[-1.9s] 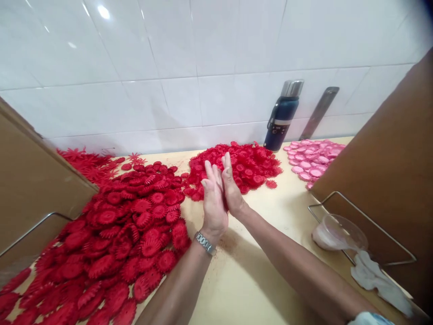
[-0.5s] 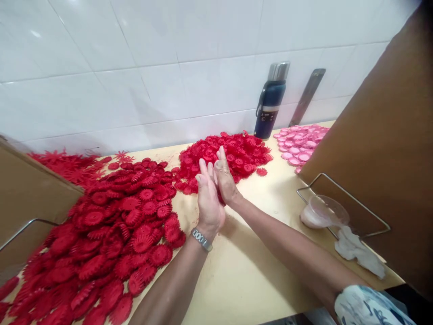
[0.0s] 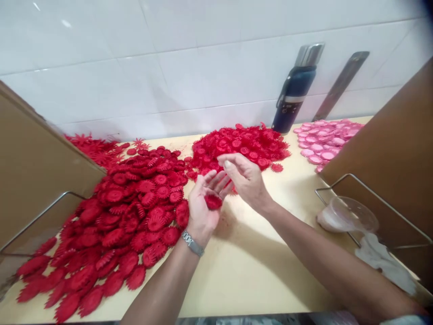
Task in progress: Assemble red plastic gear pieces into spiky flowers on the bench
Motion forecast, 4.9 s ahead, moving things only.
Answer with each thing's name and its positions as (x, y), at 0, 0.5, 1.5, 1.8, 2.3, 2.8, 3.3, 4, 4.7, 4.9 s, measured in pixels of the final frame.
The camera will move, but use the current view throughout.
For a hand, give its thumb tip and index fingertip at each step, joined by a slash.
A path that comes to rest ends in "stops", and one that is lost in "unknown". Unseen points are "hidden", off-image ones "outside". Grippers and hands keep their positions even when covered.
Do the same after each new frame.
stack of red spiky flower pieces: (213, 201) (215, 206) (221, 209) (223, 212) (216, 211) (213, 209) (211, 213) (213, 206) (219, 210) (216, 209)
left hand: (202, 175)/(215, 173) (204, 187)/(216, 187) (216, 199)/(225, 197) (209, 197)/(226, 197) (213, 198)/(224, 196) (219, 206)/(218, 199) (217, 203)/(219, 205) (222, 204)/(222, 203) (226, 211)/(225, 208) (221, 205)/(222, 204)
right hand: (225, 162)/(217, 161) (223, 201)/(219, 202) (346, 227)/(341, 215) (266, 231)/(255, 210) (229, 227)/(220, 211) (233, 206)/(225, 202) (228, 204)/(223, 204) (223, 196)/(221, 200) (241, 185)/(235, 187) (239, 184)/(237, 188)

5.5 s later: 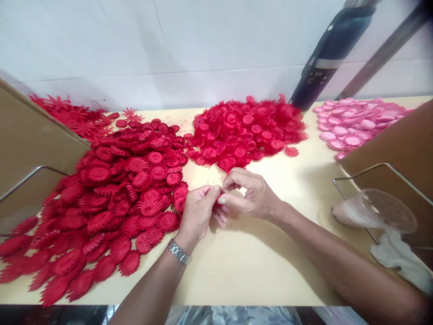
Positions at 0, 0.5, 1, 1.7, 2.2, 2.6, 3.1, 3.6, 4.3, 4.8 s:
stack of red spiky flower pieces: (218, 200) (218, 195) (223, 197) (223, 193) (221, 194) (218, 194) (217, 190) stops
thin red spiky flower piece: hidden hidden (234, 173) (252, 174) (252, 174) (252, 174) (252, 174) hidden hidden hidden
left hand: (223, 183)/(224, 198) (216, 181)/(226, 194) (232, 195)/(232, 195) (223, 187)/(232, 192) (224, 187)/(228, 190) (221, 186)/(229, 188) (221, 187)/(219, 181) (224, 191)/(232, 187) (225, 192)/(228, 192) (223, 193)/(228, 183)
right hand: (220, 197)/(227, 194) (223, 194)/(223, 199) (239, 167)/(241, 173) (218, 195)/(225, 194) (225, 184)/(221, 189) (223, 191)/(220, 193) (254, 157)/(253, 159) (220, 191)/(221, 193) (246, 162)/(248, 169) (224, 186)/(224, 184)

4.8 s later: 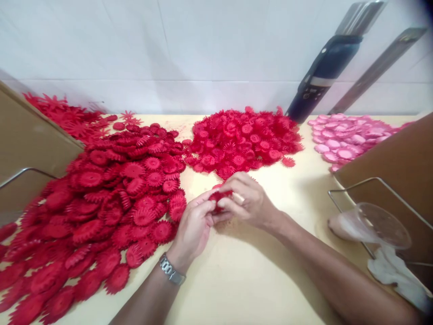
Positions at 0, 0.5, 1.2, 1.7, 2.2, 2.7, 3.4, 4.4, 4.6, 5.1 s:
left hand: (222, 203)/(228, 193) (227, 207)/(236, 197) (227, 204)/(234, 191) (223, 203)/(226, 201) (223, 204)/(226, 190) (228, 208)/(236, 193) (222, 207)/(228, 191) (229, 207)/(235, 193) (226, 207)/(232, 194) (218, 209)/(221, 194)
right hand: (223, 196)/(223, 194) (224, 196)/(224, 204) (224, 196)/(223, 203) (236, 180)/(239, 189) (229, 190)/(228, 189) (223, 197)/(224, 205) (230, 190)/(226, 188) (225, 190)/(230, 194) (227, 186)/(233, 192) (231, 182)/(234, 186)

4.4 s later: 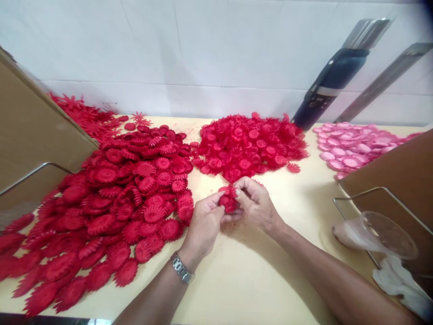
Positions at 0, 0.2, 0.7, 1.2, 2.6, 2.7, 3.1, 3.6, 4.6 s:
stack of red spiky flower pieces: (227, 203) (228, 202) (221, 205) (216, 204) (224, 212) (226, 210) (220, 204) (219, 204) (227, 206)
left hand: (236, 208)/(242, 195) (234, 208)/(239, 196) (226, 209)/(228, 195) (228, 202)/(227, 202) (228, 202)/(236, 199) (229, 203)/(238, 200) (227, 200)/(232, 199) (220, 197)/(226, 194) (226, 201)/(231, 193)
right hand: (233, 192)/(237, 196) (235, 187)/(240, 194) (238, 184)/(241, 188) (233, 198)/(234, 204) (225, 203)/(223, 206) (226, 199)/(224, 206) (223, 204)/(221, 205) (255, 172)/(252, 172) (230, 195)/(232, 203)

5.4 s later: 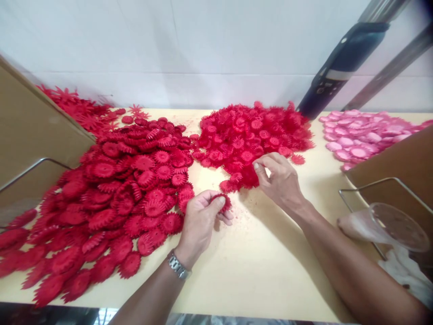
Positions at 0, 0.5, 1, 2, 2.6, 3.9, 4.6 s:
stack of red spiky flower pieces: (222, 203) (222, 210) (229, 203) (221, 209) (231, 209) (227, 207) (217, 204)
left hand: (228, 198)/(226, 203) (224, 192)/(219, 210) (234, 199)/(233, 206) (222, 191)/(218, 212) (235, 205)/(233, 217) (231, 201)/(229, 214) (218, 189)/(212, 209)
right hand: (257, 166)/(254, 170) (235, 191)/(235, 197) (233, 193)/(234, 199) (224, 204)/(229, 206) (255, 174)/(252, 180) (247, 173)/(247, 181) (222, 193)/(225, 196)

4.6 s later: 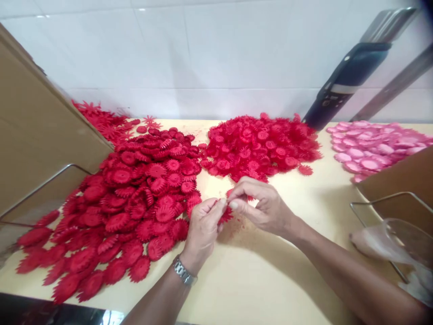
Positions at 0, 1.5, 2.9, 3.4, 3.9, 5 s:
stack of red spiky flower pieces: (225, 212) (223, 208) (232, 211) (231, 206) (228, 203) (226, 208)
left hand: (227, 198)/(220, 217) (225, 199)/(220, 215) (233, 207)/(232, 220) (231, 203)/(232, 215) (232, 204)/(235, 205) (222, 199)/(217, 220)
right hand: (231, 202)/(233, 205) (241, 193)/(234, 193) (262, 171)/(263, 179) (257, 172)/(253, 170) (235, 199)/(232, 202) (225, 211)/(232, 211)

